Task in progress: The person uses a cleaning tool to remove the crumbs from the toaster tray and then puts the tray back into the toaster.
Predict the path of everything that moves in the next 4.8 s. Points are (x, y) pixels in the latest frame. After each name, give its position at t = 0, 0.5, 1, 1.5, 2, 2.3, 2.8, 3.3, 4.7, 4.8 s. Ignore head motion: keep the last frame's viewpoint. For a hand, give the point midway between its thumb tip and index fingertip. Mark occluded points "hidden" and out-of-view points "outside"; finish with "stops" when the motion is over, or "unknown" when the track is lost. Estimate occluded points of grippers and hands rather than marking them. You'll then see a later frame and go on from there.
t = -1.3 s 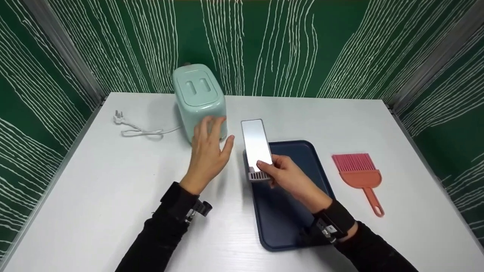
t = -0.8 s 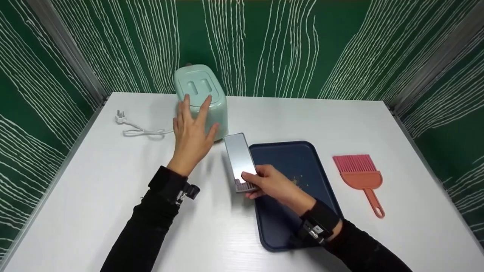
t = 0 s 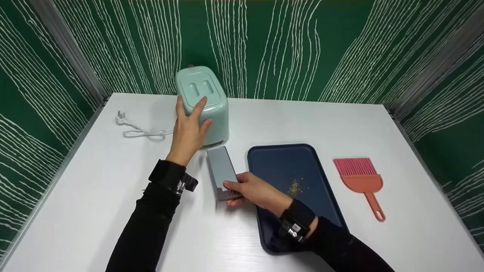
silver toaster crumb tray: (223, 173) (219, 169) (219, 167) (217, 162) (215, 157) (215, 156) (214, 154) (214, 152) stops
right hand: (235, 185) (230, 181) (229, 176) (228, 170) (226, 163) (226, 163) (228, 160) (227, 156) stops

